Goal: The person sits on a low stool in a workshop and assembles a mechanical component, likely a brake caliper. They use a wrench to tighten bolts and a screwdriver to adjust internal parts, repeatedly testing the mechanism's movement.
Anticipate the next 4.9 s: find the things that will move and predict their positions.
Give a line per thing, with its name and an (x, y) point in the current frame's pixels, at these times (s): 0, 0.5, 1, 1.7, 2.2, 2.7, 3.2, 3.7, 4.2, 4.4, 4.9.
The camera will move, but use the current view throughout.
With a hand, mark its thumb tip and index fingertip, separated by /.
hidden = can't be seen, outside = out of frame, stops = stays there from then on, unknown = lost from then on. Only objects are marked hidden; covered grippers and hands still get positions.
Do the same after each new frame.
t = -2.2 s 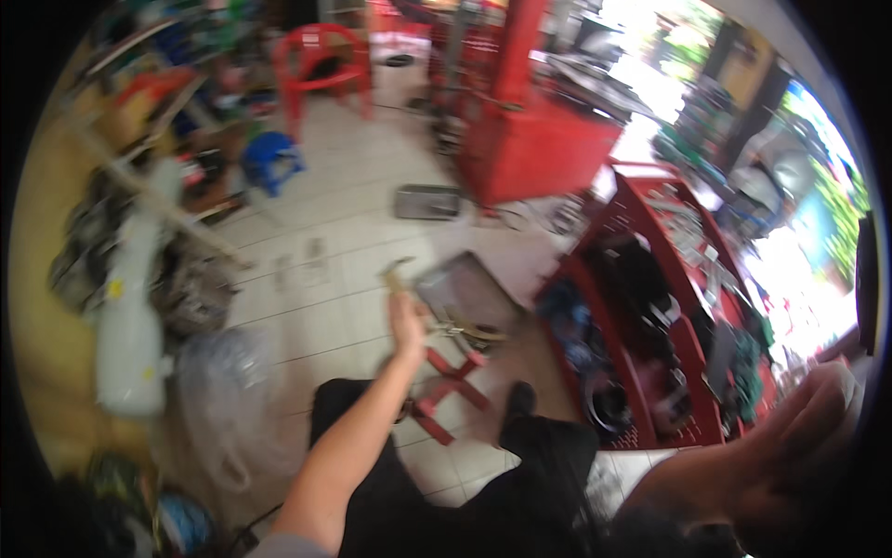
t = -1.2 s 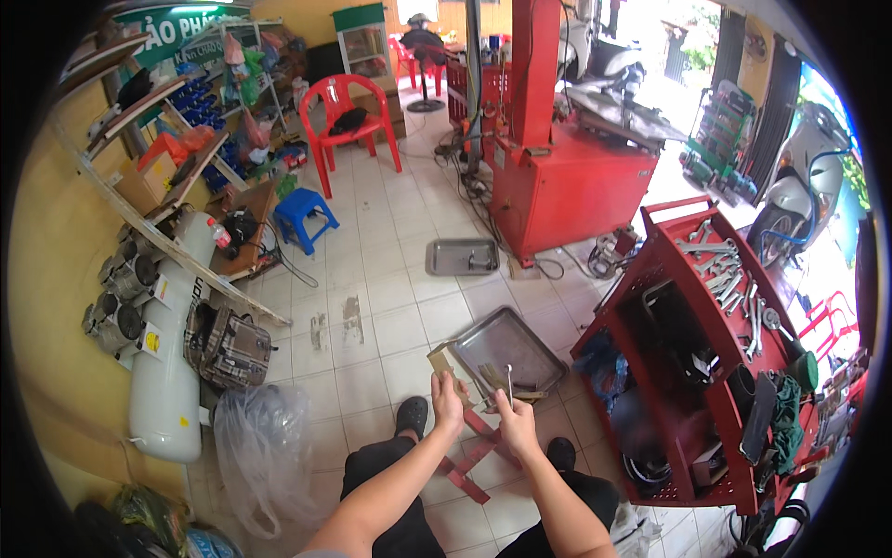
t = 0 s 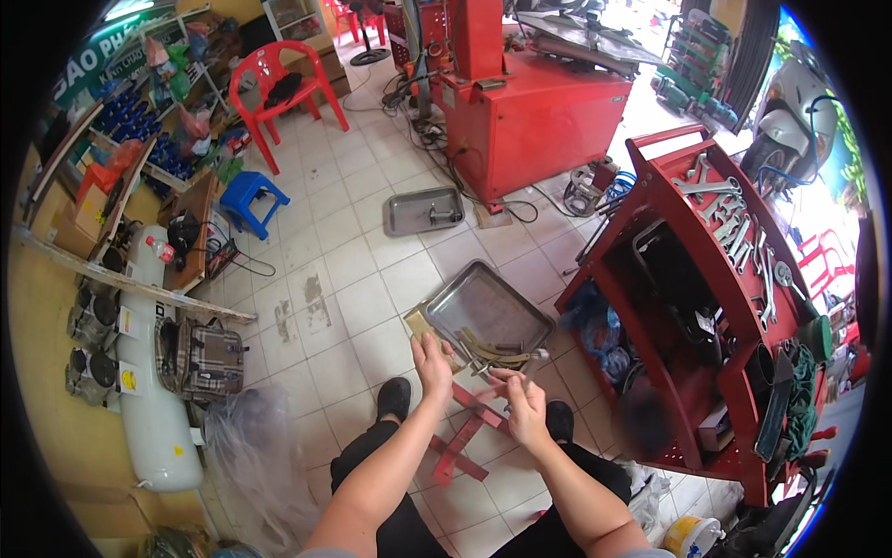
brass-coloured metal bracket with screw: (421, 328) (428, 326) (422, 324) (419, 326) (417, 331) (409, 331) (416, 333) (415, 347) (394, 351) stops
silver wrench: (531, 370) (528, 365) (551, 366) (511, 366) (504, 373) (500, 377) stops
black smartphone: (775, 406) (775, 406) (775, 406) (775, 406) (775, 406) (775, 406) (775, 406) (782, 386) (776, 366) stops
left hand: (426, 332)/(436, 332) (429, 331)/(438, 332) (425, 332)/(436, 332) (423, 331)/(433, 332) (419, 334)/(427, 337) (411, 331)/(418, 332) (417, 329)/(421, 328) (411, 342)/(416, 339) (391, 348)/(396, 345) stops
right hand: (510, 375)/(492, 371) (511, 370)/(497, 365) (523, 369)/(501, 377) (515, 381)/(519, 375) (523, 408)/(526, 404) (501, 385)/(512, 378) (516, 363)/(522, 358) (762, 402)/(785, 410) (761, 384)/(782, 388) (760, 386)/(783, 391) (761, 388)/(790, 389)

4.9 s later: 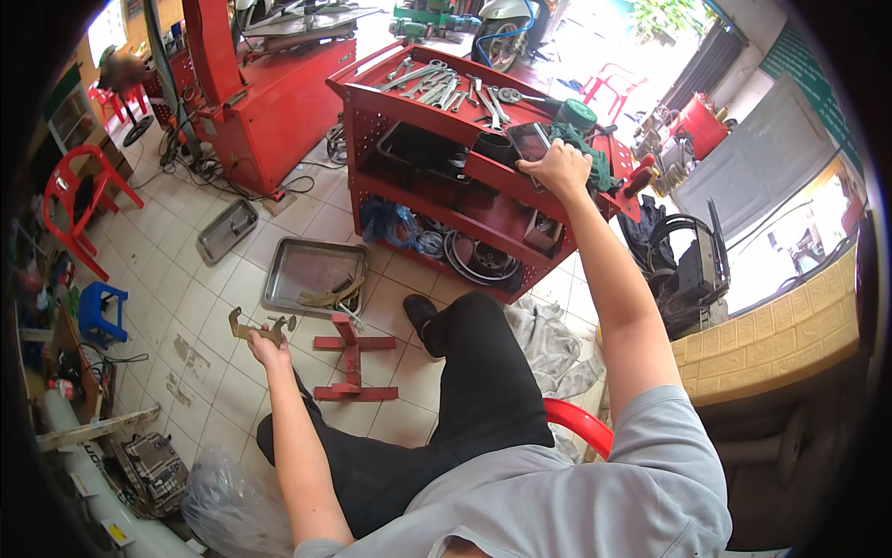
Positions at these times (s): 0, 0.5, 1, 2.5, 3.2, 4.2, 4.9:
brass-coloured metal bracket with screw: (254, 332) (255, 332) (267, 305) (302, 271) (299, 307) (296, 273) (292, 301)
black smartphone: (530, 142) (532, 142) (533, 164) stops
left hand: (249, 330)/(252, 326) (251, 329)/(254, 325) (264, 306)/(267, 299) (282, 277)/(295, 270) (209, 305)/(216, 299) (261, 283)/(263, 275) (277, 304)/(264, 303)
right hand: (524, 165)/(558, 152) (525, 162)/(558, 149) (353, 258)/(360, 254) (336, 277)/(342, 274) (331, 274)/(337, 278) (332, 263)/(336, 268) (332, 302)/(339, 298)

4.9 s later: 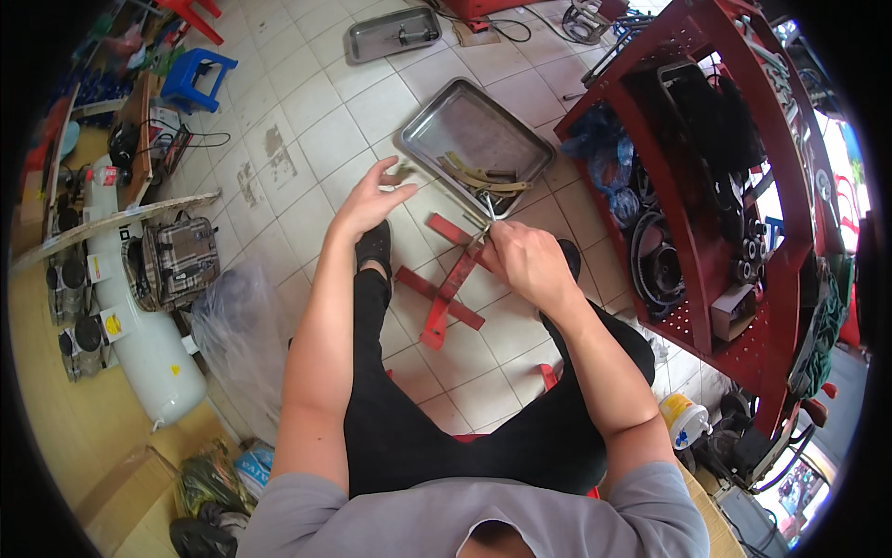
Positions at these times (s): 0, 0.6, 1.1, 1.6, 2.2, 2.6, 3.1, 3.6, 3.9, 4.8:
brass-coloured metal bracket with screw: (439, 195) (552, 163) (511, 139) (482, 153) (628, 138) (592, 134) (502, 115) (584, 142) (582, 134) (472, 145)
left hand: (414, 182)/(398, 162) (414, 189)/(410, 188) (418, 189)/(413, 192) (420, 190)/(414, 192) (426, 193)/(420, 198) (427, 194)/(421, 199) (428, 194)/(423, 200) (429, 185)/(430, 192) (427, 171)/(435, 180) (449, 170)/(484, 164)
right hand: (495, 244)/(507, 242) (527, 209)/(535, 222) (531, 198)/(536, 211) (516, 209)/(525, 212) (555, 186)/(546, 193) (544, 195)/(534, 202) (544, 193)/(536, 196) (522, 197)/(513, 209) (520, 198)/(512, 206) (523, 186)/(528, 195)

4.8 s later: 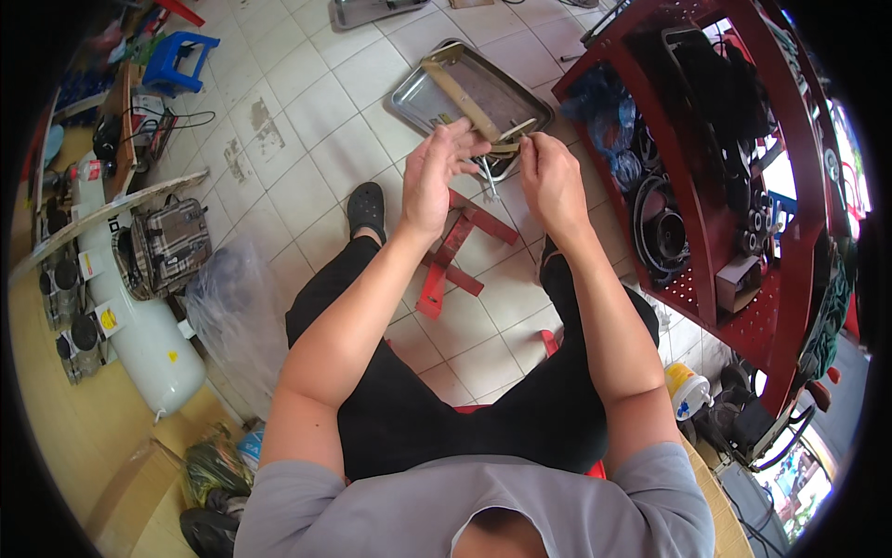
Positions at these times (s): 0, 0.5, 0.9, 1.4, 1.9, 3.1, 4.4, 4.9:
brass-coloured metal bracket with screw: (461, 100) (473, 140) (580, 69) (478, 103) (505, 88) (443, 115) (420, 170) (422, 169)
left hand: (437, 126)/(475, 120) (313, 106)/(340, 83) (254, 128)/(278, 111) (271, 118)/(300, 104) (277, 114)/(308, 103) (467, 167)/(463, 138) (505, 175)/(478, 132) (504, 180)/(479, 135)
right hand: (519, 143)/(524, 153) (514, 161)/(517, 175) (563, 133)/(545, 148) (539, 140)/(531, 151) (532, 145)/(531, 155) (502, 168)/(509, 171) (532, 159)/(531, 134) (533, 147)/(534, 135)

